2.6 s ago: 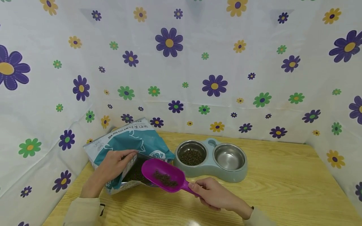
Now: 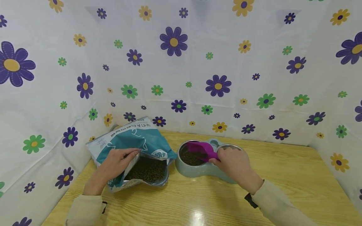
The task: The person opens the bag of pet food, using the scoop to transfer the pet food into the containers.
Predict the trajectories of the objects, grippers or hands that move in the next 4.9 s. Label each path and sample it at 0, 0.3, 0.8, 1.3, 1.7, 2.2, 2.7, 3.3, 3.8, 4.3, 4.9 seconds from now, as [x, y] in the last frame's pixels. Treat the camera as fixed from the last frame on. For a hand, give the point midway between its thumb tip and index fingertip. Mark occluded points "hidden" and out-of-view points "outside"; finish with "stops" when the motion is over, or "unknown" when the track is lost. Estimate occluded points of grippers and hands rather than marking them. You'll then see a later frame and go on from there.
magenta plastic scoop: [204, 151] [206, 148] [207, 148] [208, 150] [195, 170] [177, 180] [169, 179] [163, 178] [159, 176] stops
right hand: [210, 159] [211, 158] [212, 158] [216, 160] [214, 174] [195, 183] [185, 181] [176, 177] [171, 176] [172, 179] [176, 184]

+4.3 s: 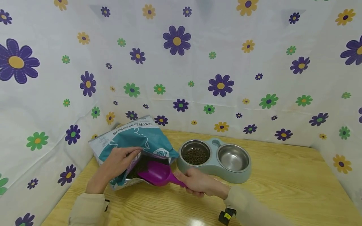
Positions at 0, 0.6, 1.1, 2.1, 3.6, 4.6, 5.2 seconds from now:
magenta plastic scoop: [160, 174] [161, 175] [161, 175] [174, 168] [210, 149] [206, 149] [204, 149]
right hand: [173, 177] [178, 183] [180, 185] [194, 179] [220, 159] [215, 159] [213, 159]

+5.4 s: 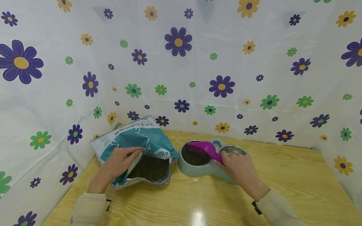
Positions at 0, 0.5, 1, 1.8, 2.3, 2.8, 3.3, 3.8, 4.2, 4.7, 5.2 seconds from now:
magenta plastic scoop: [205, 149] [206, 148] [209, 145] [184, 179] [173, 180] [169, 183] [167, 180] [159, 176] [159, 173] [163, 177] [164, 177]
right hand: [214, 159] [214, 159] [217, 160] [206, 185] [190, 186] [185, 183] [179, 179] [172, 178] [175, 180] [178, 184] [181, 187]

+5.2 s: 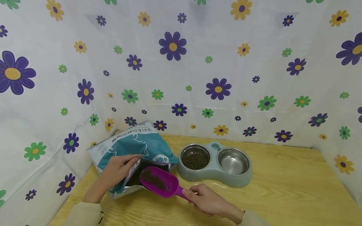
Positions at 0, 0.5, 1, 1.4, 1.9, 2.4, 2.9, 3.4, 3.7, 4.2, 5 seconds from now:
magenta plastic scoop: [163, 183] [166, 180] [178, 172] [203, 159] [207, 153] [208, 152] [209, 151] [210, 149] [206, 152] [192, 175] [174, 179]
right hand: [180, 192] [186, 190] [199, 183] [218, 168] [219, 161] [216, 161] [214, 162] [217, 160] [219, 163] [212, 180] [183, 190]

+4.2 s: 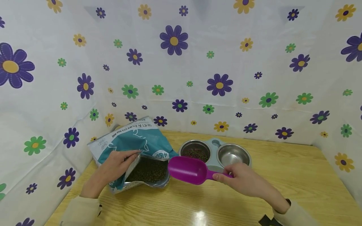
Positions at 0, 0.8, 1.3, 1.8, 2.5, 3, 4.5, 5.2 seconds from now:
magenta plastic scoop: [192, 171] [174, 175] [165, 177] [160, 177] [160, 176] [163, 178] [211, 153] [210, 149]
right hand: [212, 177] [183, 186] [173, 184] [174, 182] [176, 183] [181, 186] [221, 165] [218, 161]

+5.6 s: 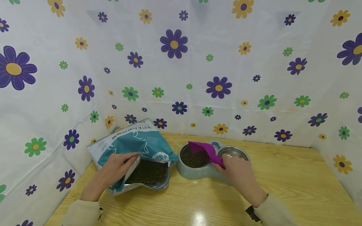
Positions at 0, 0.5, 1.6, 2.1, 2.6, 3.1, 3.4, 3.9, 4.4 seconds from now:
magenta plastic scoop: [206, 151] [208, 150] [189, 175] [176, 182] [165, 181] [158, 179] [158, 177] [160, 177] [162, 175]
right hand: [212, 164] [215, 164] [210, 183] [193, 187] [179, 181] [170, 179] [172, 182] stops

